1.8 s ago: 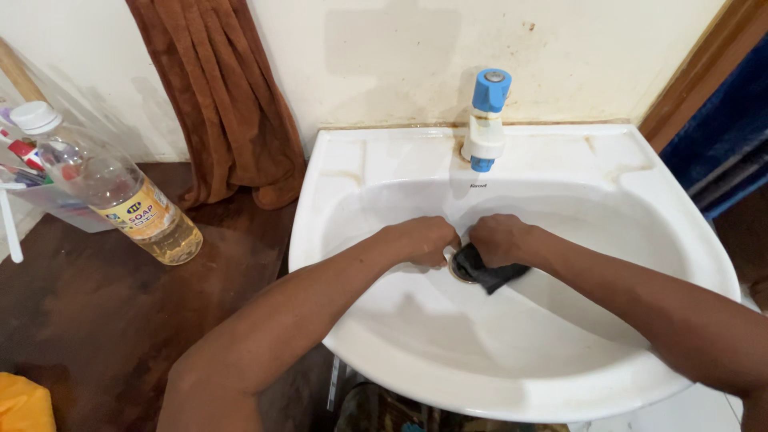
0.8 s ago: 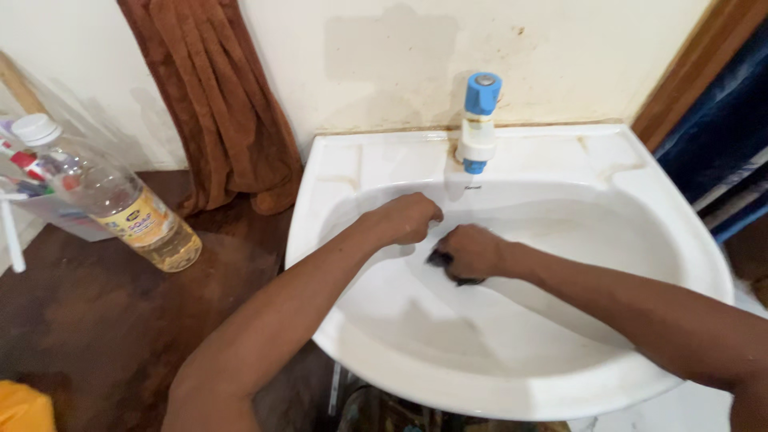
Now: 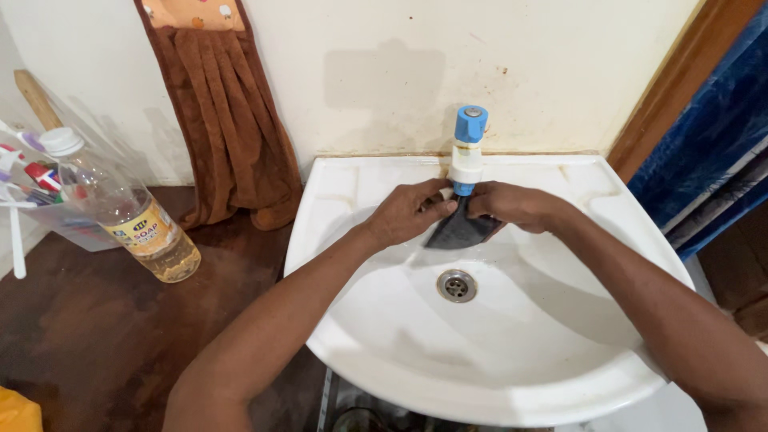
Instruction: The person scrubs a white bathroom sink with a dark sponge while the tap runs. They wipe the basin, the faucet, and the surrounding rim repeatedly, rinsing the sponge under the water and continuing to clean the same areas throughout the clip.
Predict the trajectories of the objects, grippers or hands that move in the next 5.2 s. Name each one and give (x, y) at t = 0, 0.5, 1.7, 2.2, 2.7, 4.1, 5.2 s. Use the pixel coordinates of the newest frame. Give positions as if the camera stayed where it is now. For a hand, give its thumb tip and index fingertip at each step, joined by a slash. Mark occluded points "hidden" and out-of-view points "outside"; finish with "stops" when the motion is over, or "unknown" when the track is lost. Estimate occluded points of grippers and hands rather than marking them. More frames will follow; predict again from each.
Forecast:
dark scouring sponge: (460, 229) (431, 190) (440, 203) (463, 193) (483, 195) (451, 208) (450, 156)
left hand: (453, 207)/(454, 187) (416, 169)/(424, 150) (441, 175)/(430, 174) (437, 176)/(441, 172) (454, 187)/(463, 179) (448, 191)/(455, 177) (452, 107)/(483, 133)
right hand: (466, 214)/(459, 214) (477, 198)/(479, 189) (472, 191)/(476, 188) (492, 174)/(486, 177) (487, 199)/(483, 172) (472, 182)/(458, 178) (496, 176)/(483, 165)

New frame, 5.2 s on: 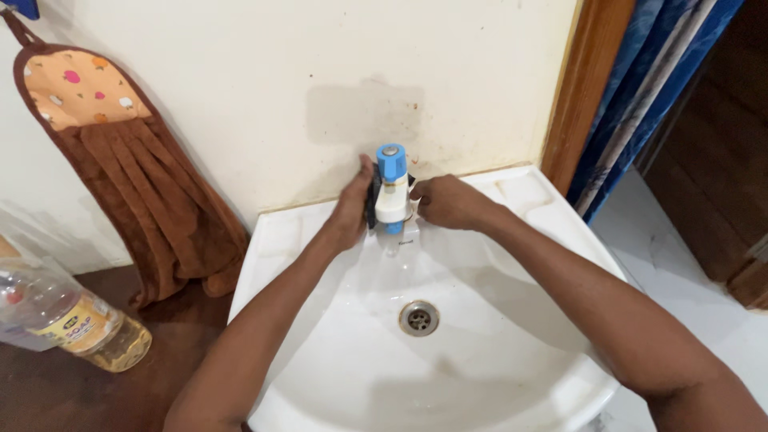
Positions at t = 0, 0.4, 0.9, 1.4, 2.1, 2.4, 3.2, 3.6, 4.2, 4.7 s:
dark scouring sponge: (374, 198) (373, 191) (379, 159) (393, 151) (398, 172) (391, 175) (410, 187) (392, 184) (399, 188) (403, 182)
left hand: (364, 154)/(403, 170) (354, 145)/(402, 167) (356, 129)/(396, 130) (401, 148)/(393, 106) (403, 184)/(396, 151) (373, 187)/(388, 160) (375, 189)/(386, 184) (354, 195)/(373, 182) (358, 198)/(373, 188) (365, 189)/(376, 177)
right hand: (426, 207)/(414, 198) (427, 202)/(417, 198) (415, 155)/(410, 161) (403, 150)/(402, 140) (407, 185)/(414, 174) (410, 186)/(404, 149) (437, 183)/(423, 179) (429, 186)/(414, 178) (430, 187)/(421, 183) (431, 178)/(427, 178)

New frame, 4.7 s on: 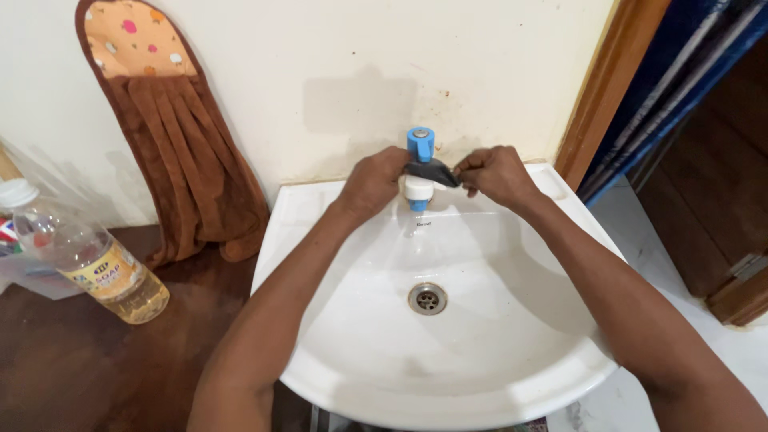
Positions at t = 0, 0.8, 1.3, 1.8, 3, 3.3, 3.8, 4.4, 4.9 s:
dark scouring sponge: (432, 173) (424, 244) (467, 164) (446, 218) (451, 189) (446, 192) (439, 170) (466, 190) (454, 208)
left hand: (396, 174)/(408, 164) (395, 243)/(381, 240) (403, 191)/(404, 192) (418, 240)/(421, 217) (413, 201)/(411, 199) (415, 208)/(418, 202) (414, 197)/(413, 157) (403, 202)/(413, 156) (400, 209)/(413, 177)
right hand: (459, 173)/(454, 172) (445, 244)/(440, 233) (485, 169)/(491, 158) (459, 199)/(451, 192) (467, 176)/(472, 158) (447, 171)/(435, 165) (449, 167)/(443, 154) (460, 181)/(454, 166) (455, 203)/(447, 194)

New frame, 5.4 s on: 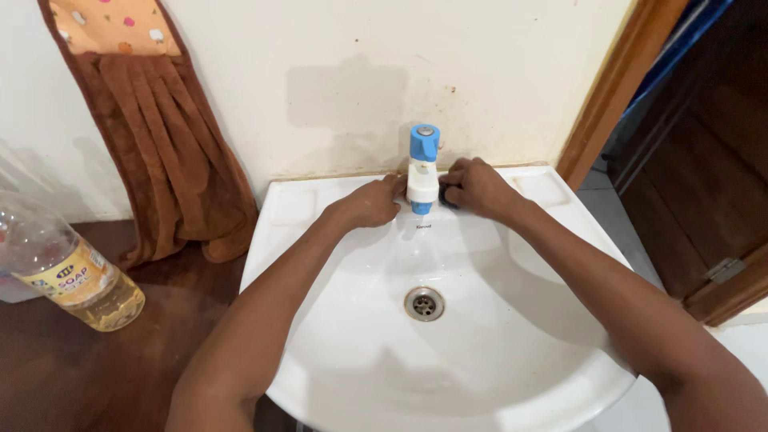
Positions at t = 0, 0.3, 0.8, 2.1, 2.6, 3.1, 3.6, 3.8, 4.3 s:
dark scouring sponge: (445, 192) (491, 200) (446, 190) (488, 199) (463, 219) (458, 221) (460, 202) (454, 215) (451, 214)
right hand: (450, 198)/(439, 189) (480, 191)/(473, 185) (440, 189)/(430, 182) (483, 191)/(473, 180) (457, 212)/(444, 200) (442, 214)/(428, 205) (451, 191)/(439, 182) (447, 205)/(435, 196) (448, 205)/(434, 196)

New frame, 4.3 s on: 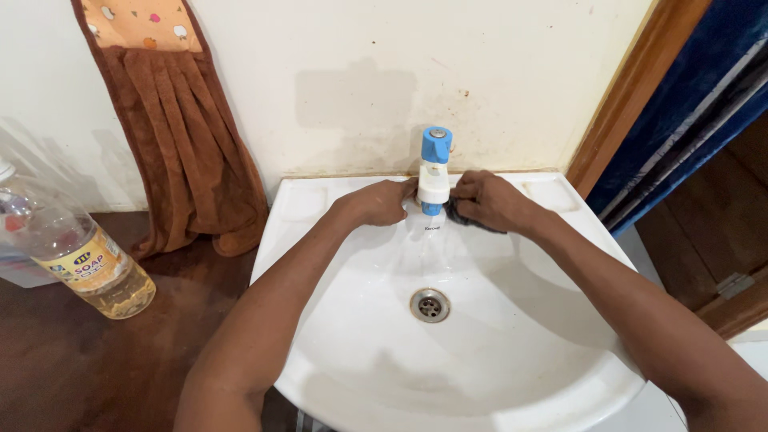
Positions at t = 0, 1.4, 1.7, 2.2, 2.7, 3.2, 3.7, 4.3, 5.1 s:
dark scouring sponge: (463, 215) (392, 218) (396, 224) (393, 230) (456, 243) (384, 249) (421, 273) (363, 329) (478, 318)
left hand: (400, 212)/(420, 177) (408, 203)/(403, 189) (406, 205)/(402, 194) (404, 214)/(399, 205) (449, 277)/(463, 266) (376, 248)/(380, 251) (402, 275)/(405, 274) (384, 253)/(388, 256) (379, 256)/(387, 257)
right hand: (460, 206)/(446, 197) (465, 209)/(461, 200) (462, 213)/(457, 203) (458, 212)/(457, 211) (480, 300)/(470, 279) (468, 279)/(470, 266) (449, 263)/(429, 250) (377, 343)/(350, 313) (448, 314)/(462, 304)

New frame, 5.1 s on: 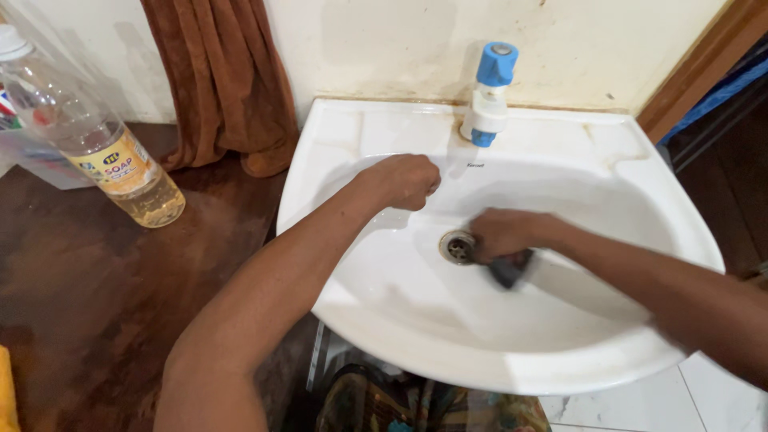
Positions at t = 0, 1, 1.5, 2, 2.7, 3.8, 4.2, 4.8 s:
dark scouring sponge: (509, 268) (580, 253) (548, 327) (521, 305) (543, 204) (501, 248) (549, 319) (607, 215)
right hand: (478, 261)/(492, 253) (559, 253)/(552, 244) (544, 332)/(531, 326) (525, 320)/(506, 298) (544, 196)/(542, 182) (483, 230)/(485, 230) (519, 315)/(542, 312) (606, 243)/(597, 227)

